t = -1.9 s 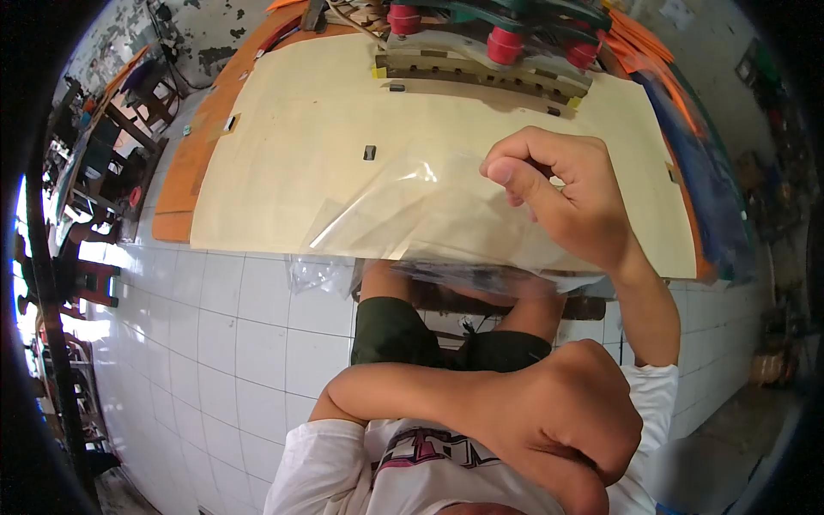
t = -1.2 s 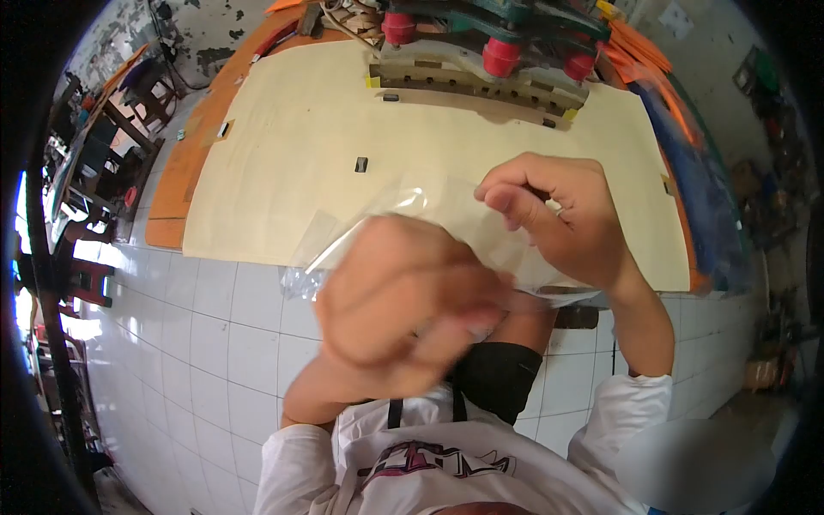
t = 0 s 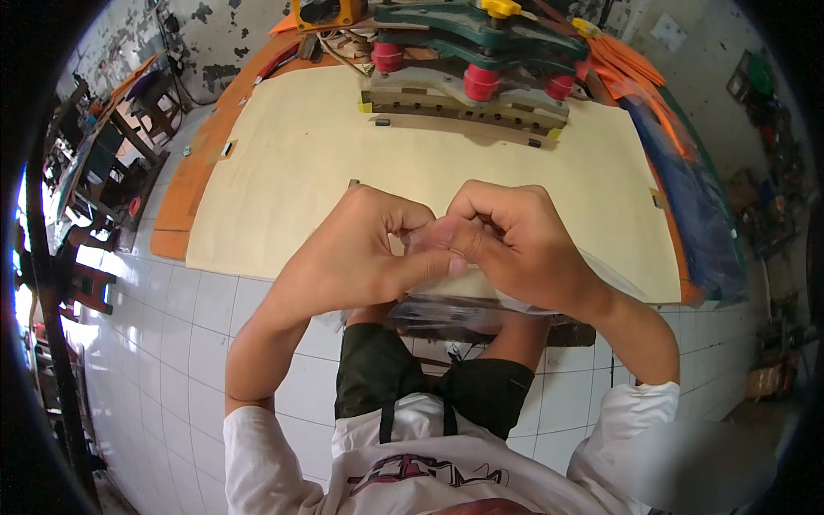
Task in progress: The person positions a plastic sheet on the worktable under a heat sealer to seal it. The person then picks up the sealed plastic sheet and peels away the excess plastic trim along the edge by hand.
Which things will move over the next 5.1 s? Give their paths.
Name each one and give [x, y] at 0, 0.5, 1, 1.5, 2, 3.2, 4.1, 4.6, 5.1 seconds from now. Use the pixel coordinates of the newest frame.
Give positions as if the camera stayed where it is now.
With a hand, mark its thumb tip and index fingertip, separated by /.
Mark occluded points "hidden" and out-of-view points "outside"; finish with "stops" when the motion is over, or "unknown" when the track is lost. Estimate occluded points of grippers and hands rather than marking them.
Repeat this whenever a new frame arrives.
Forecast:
clear plastic sheet: [461, 290] [457, 287] [459, 289] [449, 280] [445, 300] [444, 295] [441, 305] [446, 297] [454, 280]
left hand: [451, 267]/[427, 262] [441, 264]/[415, 264] [431, 267]/[409, 265] [391, 246]/[374, 246] [421, 258]/[405, 236] [422, 233]/[411, 244] [416, 234]/[403, 234] [433, 220]/[417, 230] [407, 203]/[387, 217]
right hand: [445, 224]/[448, 241] [469, 227]/[476, 228] [479, 215]/[481, 235] [502, 224]/[501, 231] [463, 246]/[477, 246] [453, 240]/[473, 244] [462, 239]/[483, 241] [472, 232]/[491, 233] [536, 208]/[529, 205]

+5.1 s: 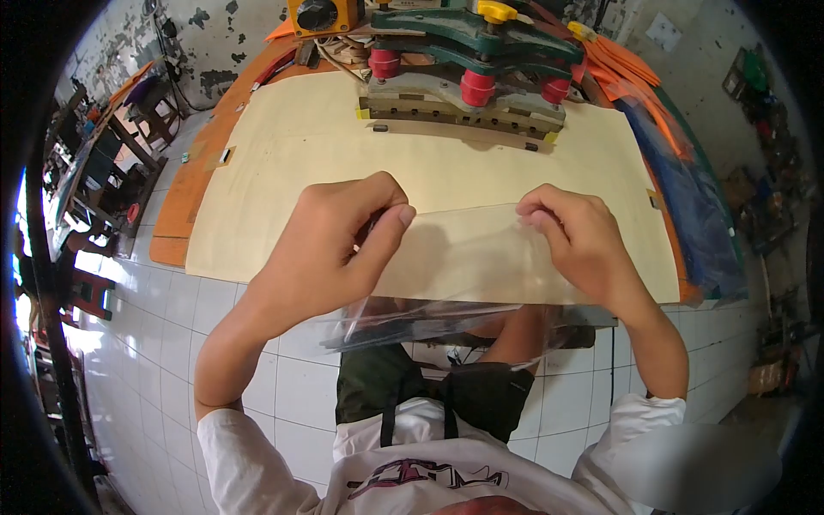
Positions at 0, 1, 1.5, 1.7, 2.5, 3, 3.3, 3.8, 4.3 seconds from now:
clear plastic sheet: [453, 286] [457, 252] [452, 239] [457, 229] [465, 218] [467, 224] [467, 225] [467, 223] [468, 212]
left hand: [406, 211]/[386, 225] [452, 155]/[439, 159] [476, 152]/[467, 153] [471, 162]/[464, 167] [457, 165]/[445, 178] [463, 174]/[453, 183] [454, 174]/[447, 183] [458, 177]/[450, 185] [442, 152]/[433, 168]
right hand: [534, 213]/[527, 211] [598, 217]/[592, 212] [629, 149]/[625, 141] [508, 172]/[511, 160] [491, 157]/[493, 188] [476, 171]/[478, 189] [474, 174]/[480, 189] [477, 168]/[476, 190] [497, 165]/[501, 174]

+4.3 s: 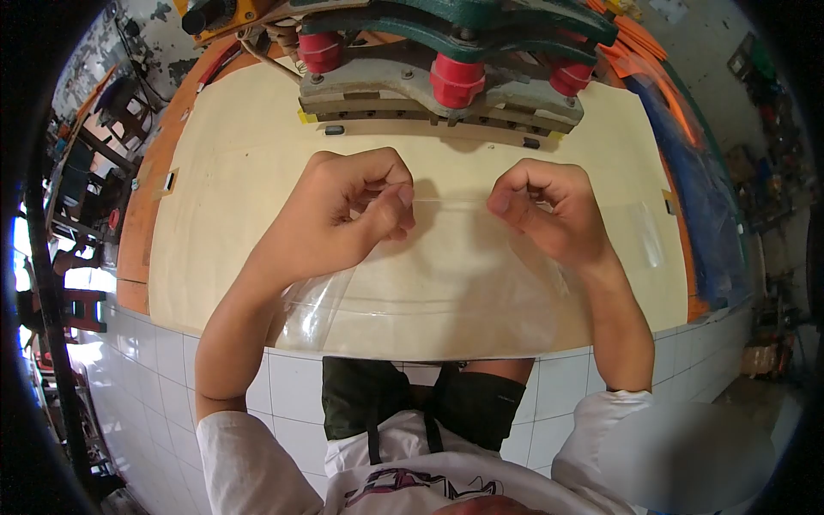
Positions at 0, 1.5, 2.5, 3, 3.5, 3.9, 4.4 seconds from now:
left hand: [404, 191]/[393, 212] [420, 229]/[410, 226] [404, 214]/[397, 215] [409, 224]/[404, 225] unknown
right hand: [487, 202]/[493, 209] [486, 209]/[496, 221] [531, 211]/[523, 214] [515, 212]/[518, 218] [509, 213]/[509, 223] [510, 206]/[508, 223] [534, 196]/[527, 217]

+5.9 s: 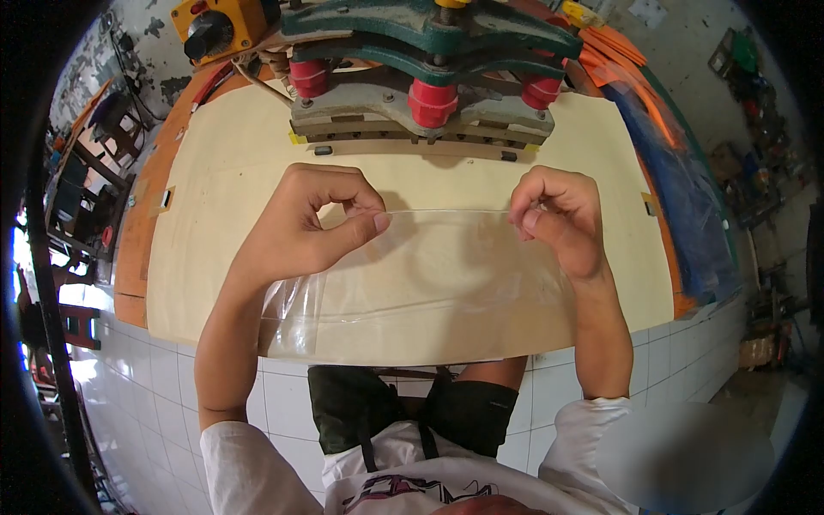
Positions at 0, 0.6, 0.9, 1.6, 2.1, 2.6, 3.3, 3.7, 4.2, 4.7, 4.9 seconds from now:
left hand: [376, 223]/[367, 224] [377, 224]/[371, 224] [381, 225]/[375, 228] [383, 225]/[376, 228] [382, 227]/[376, 229] [380, 227]/[376, 229] [382, 226]/[375, 227] [380, 225]/[373, 228] [386, 232]/[379, 234] [393, 234]/[388, 231] [393, 232]/[388, 229]
right hand: [525, 220]/[515, 220] [525, 216]/[512, 218] [495, 217]/[494, 219] [496, 222]/[499, 211] [496, 222]/[490, 212] [498, 222]/[498, 212] [493, 221]/[487, 215] [491, 214]/[488, 215] [488, 217]/[490, 219] [494, 209]/[491, 221] [497, 202]/[494, 214]

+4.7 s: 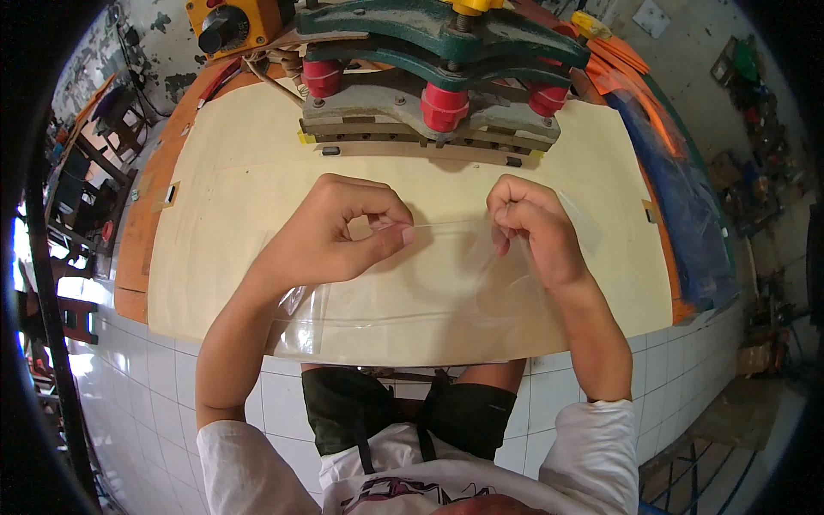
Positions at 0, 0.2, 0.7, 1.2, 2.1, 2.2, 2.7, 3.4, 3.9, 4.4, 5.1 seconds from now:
clear plastic sheet: [431, 286] [431, 286] [434, 287] [432, 287] [438, 285] [438, 285] [437, 284] [467, 285] [478, 297] [468, 300] [451, 306]
left hand: [402, 235]/[397, 232] [402, 233]/[397, 230] [398, 233]/[394, 232] [400, 231]/[391, 236] [396, 230]/[392, 231] [397, 231]/[393, 231] [398, 227]/[391, 229] [441, 225]/[443, 209] [471, 231]/[479, 222] [451, 226]/[458, 214] [459, 235]/[470, 231]
right hand: [501, 213]/[497, 224] [503, 206]/[500, 218] [514, 199]/[512, 210] [494, 230]/[494, 227] [493, 224]/[493, 222] [491, 224]/[491, 222] [497, 212]/[493, 215] [497, 229]/[500, 234] [497, 238]/[496, 239] stops

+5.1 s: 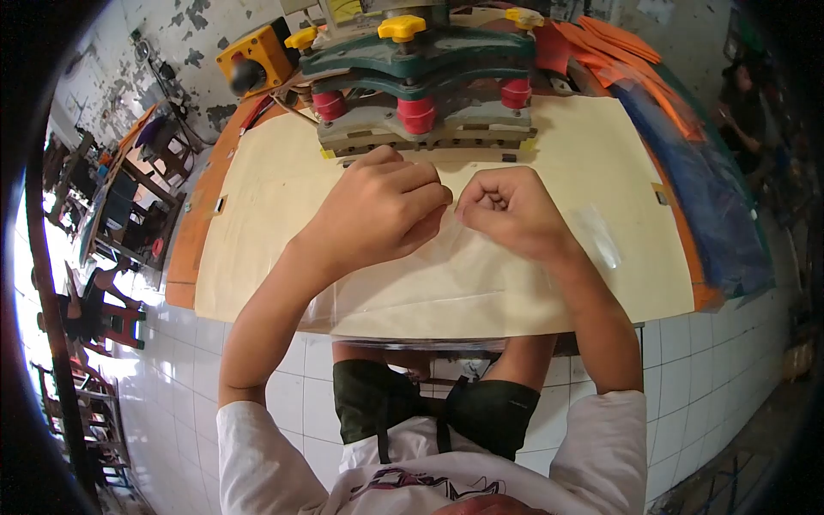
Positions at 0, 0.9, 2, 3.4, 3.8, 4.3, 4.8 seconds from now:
clear plastic sheet: [431, 273] [429, 272] [429, 272] [424, 273] [422, 271] [427, 255] [414, 263]
left hand: [429, 210]/[434, 204] [421, 212]/[425, 202] [432, 214]/[435, 204] [426, 204]/[405, 203] [435, 222]/[430, 221] [434, 199]/[432, 204] [421, 209]/[420, 209]
right hand: [463, 214]/[464, 218] [465, 216]/[467, 219] [466, 212]/[470, 218] [466, 210]/[472, 213] [479, 168]/[476, 197] [488, 163]/[498, 180] [470, 195]/[476, 199]

